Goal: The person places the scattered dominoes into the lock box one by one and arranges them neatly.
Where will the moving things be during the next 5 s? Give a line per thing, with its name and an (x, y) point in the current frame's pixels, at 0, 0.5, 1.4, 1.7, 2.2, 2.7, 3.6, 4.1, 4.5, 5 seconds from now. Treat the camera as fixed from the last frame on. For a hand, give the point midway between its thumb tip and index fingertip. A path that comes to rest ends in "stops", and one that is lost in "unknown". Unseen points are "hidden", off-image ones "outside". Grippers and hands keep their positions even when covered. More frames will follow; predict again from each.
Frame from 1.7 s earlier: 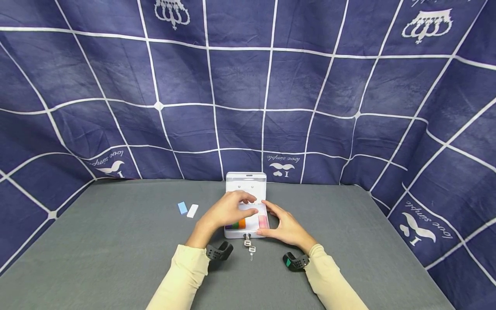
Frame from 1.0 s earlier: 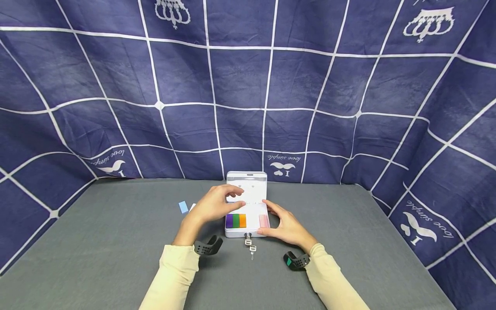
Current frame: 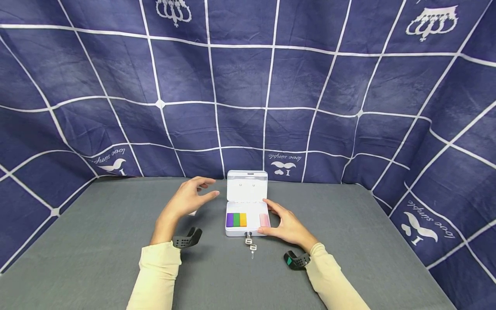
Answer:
light blue domino: (184, 206) (184, 206) (184, 206) (184, 206) (184, 205) (183, 204) (183, 202) (186, 197) (188, 192) (191, 188)
left hand: (212, 189) (198, 188) (182, 196) (179, 201) (180, 205) (180, 207) (180, 204) (182, 198) (184, 193) (187, 189)

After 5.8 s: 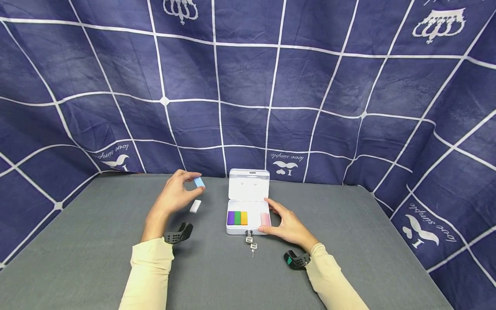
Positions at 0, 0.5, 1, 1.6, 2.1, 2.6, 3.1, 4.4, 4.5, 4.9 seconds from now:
light blue domino: (200, 183) (204, 183) (207, 183) (215, 184) (220, 186) (224, 187) (228, 188) (243, 198) (244, 199) (247, 202)
left hand: (196, 183) (202, 183) (205, 184) (214, 185) (219, 187) (224, 190) (227, 191) (242, 201) (243, 202) (246, 206)

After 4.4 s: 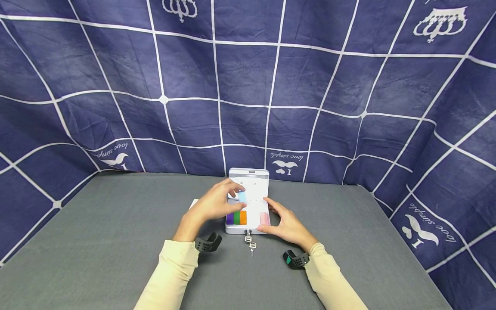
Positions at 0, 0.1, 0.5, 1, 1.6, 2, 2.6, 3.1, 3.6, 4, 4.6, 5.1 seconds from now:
light blue domino: (243, 197) (243, 198) (246, 202) (251, 206) (254, 210) (256, 213) (256, 214) stops
left hand: (241, 201) (242, 201) (245, 205) (249, 210) (254, 215) (255, 216) (255, 218) stops

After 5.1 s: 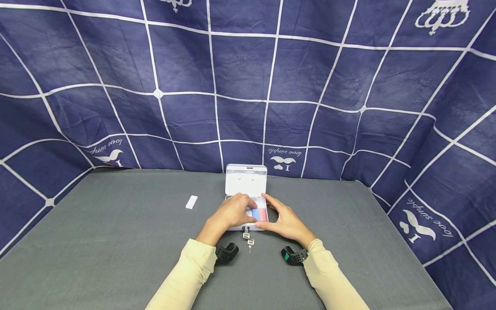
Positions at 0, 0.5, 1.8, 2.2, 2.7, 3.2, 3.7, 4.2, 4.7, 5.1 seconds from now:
left hand: (254, 218) (253, 218) (253, 216) (254, 213) (253, 210) (250, 208) (245, 204) (237, 200) (230, 197) (224, 195)

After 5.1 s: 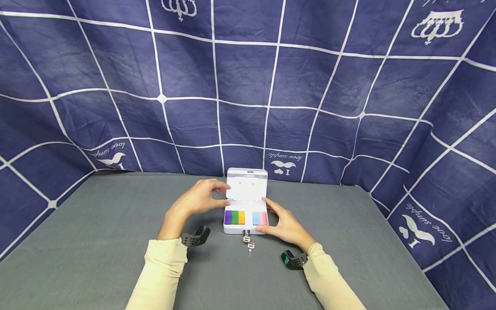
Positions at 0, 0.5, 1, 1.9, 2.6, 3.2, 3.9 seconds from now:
left hand: (225, 198) (217, 195) (208, 194) (197, 199) (192, 205) (191, 208) (190, 209)

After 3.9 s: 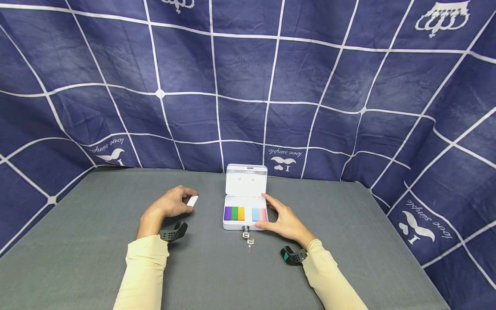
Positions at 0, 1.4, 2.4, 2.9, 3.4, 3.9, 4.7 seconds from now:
white domino: (192, 201) (194, 200) (194, 198) (196, 194) (200, 192) (203, 190) (212, 190)
left hand: (190, 206) (192, 203) (193, 201) (194, 196) (197, 194) (202, 191) (211, 193)

